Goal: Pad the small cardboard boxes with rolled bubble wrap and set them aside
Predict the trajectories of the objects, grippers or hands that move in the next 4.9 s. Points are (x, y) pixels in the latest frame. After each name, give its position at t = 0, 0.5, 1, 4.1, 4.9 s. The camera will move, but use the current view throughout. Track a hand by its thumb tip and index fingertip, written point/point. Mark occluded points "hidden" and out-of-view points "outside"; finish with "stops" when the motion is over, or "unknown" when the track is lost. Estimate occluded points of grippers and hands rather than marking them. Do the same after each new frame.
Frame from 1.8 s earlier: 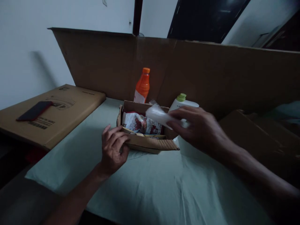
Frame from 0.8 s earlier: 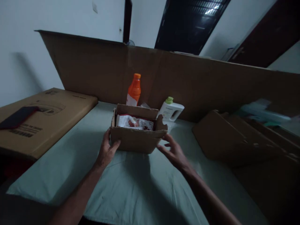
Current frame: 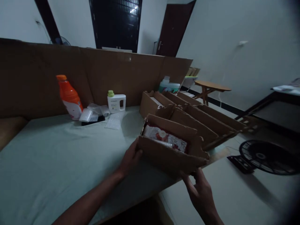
small cardboard box with snack packets: (170, 147) (179, 136) (177, 133) stops
bubble wrap roll: (163, 144) hidden hidden (126, 148) (128, 157)
left hand: (140, 150)/(140, 138) (160, 152)/(157, 136) (155, 158)/(160, 147) (130, 146)/(129, 144) (129, 148)/(120, 138)
right hand: (181, 169)/(184, 164) (181, 175)/(185, 161) (181, 173)/(177, 165) (172, 89)/(172, 91) (177, 95)/(177, 97)

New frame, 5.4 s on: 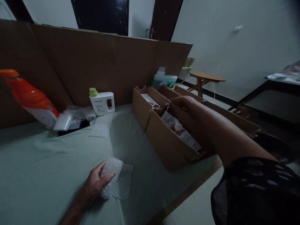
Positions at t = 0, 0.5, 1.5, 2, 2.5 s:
bubble wrap roll: (115, 178) (109, 170) hidden hidden hidden
left hand: (113, 171)/(114, 164) (105, 162)/(107, 159) (100, 155)/(100, 143) (134, 166)/(136, 158) (134, 165)/(136, 158)

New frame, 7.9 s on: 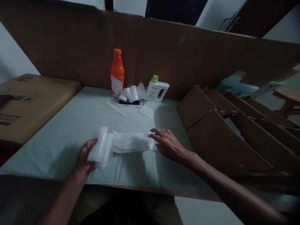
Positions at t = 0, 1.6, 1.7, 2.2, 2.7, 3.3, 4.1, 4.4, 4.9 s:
small cardboard box with snack packets: (227, 144) (227, 144) (227, 144) (227, 144) (227, 144) (227, 144) (198, 148) (158, 144) (156, 141)
loosely rolled bubble wrap bundle: hidden (140, 83) (141, 86) stops
long bubble wrap strip: (134, 142) (135, 108) stops
right hand: (159, 140)/(149, 137) (155, 116)/(153, 112) (155, 116)/(153, 112) (154, 116)/(152, 114) (154, 115)/(152, 114) (159, 139)/(156, 133) (203, 153)/(199, 157) (207, 168)/(203, 159) (171, 166)/(173, 167)

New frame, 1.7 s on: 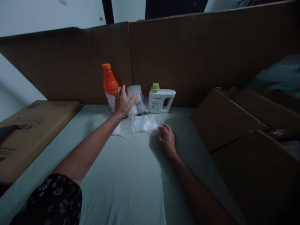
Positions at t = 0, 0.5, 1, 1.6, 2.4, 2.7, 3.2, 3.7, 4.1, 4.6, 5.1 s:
small cardboard box with snack packets: (262, 175) (262, 175) (262, 175) (262, 175) outside outside (156, 188) (88, 148) (93, 144) (93, 144) (91, 146)
loosely rolled bubble wrap bundle: (135, 100) (141, 101) (137, 102) stops
long bubble wrap strip: (137, 125) (137, 125) (137, 125) (137, 125) (137, 125) (137, 125) (137, 125) (137, 125) (146, 123) (150, 130) (173, 162)
left hand: (135, 97)/(126, 88) (138, 106)/(134, 98) (120, 161)/(121, 148) (113, 177)/(116, 162) (100, 205)/(100, 181) (94, 222)/(86, 186) (118, 206)/(119, 186) unknown
right hand: (159, 133)/(157, 128) (159, 133)/(156, 130) (158, 131)/(155, 130) (165, 173)/(160, 163) outside unknown

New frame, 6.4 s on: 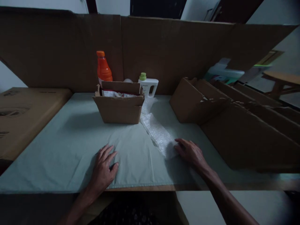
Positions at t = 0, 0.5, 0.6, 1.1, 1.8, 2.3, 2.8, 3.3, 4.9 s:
long bubble wrap strip: (159, 134) (153, 163) (153, 164) (147, 159) (148, 155) (146, 152) (145, 158) (145, 163) hidden
left hand: (114, 161)/(118, 153) (138, 191)/(147, 175) (139, 190)/(148, 186) (139, 177)/(143, 168) (141, 177)/(146, 171) (143, 173)/(146, 162) (138, 164)/(141, 155) (136, 164)/(139, 155) (108, 111)/(113, 109)
right hand: (176, 146)/(174, 142) (162, 185)/(157, 172) (162, 189)/(156, 178) (176, 198)/(171, 187) (160, 178)/(154, 174) (157, 171)/(151, 168) (155, 174)/(150, 166) (154, 171)/(152, 159) unknown

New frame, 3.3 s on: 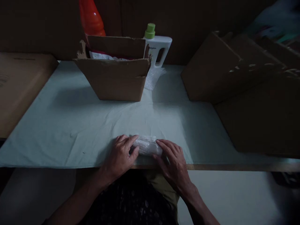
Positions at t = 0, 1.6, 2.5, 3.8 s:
small cardboard box with snack packets: (117, 70) (120, 70) (124, 73) (103, 112)
long bubble wrap strip: (147, 146) hidden hidden (96, 115)
left hand: (136, 145)/(140, 137) (100, 83)/(106, 80) (87, 78)/(62, 55) (89, 149)/(45, 130)

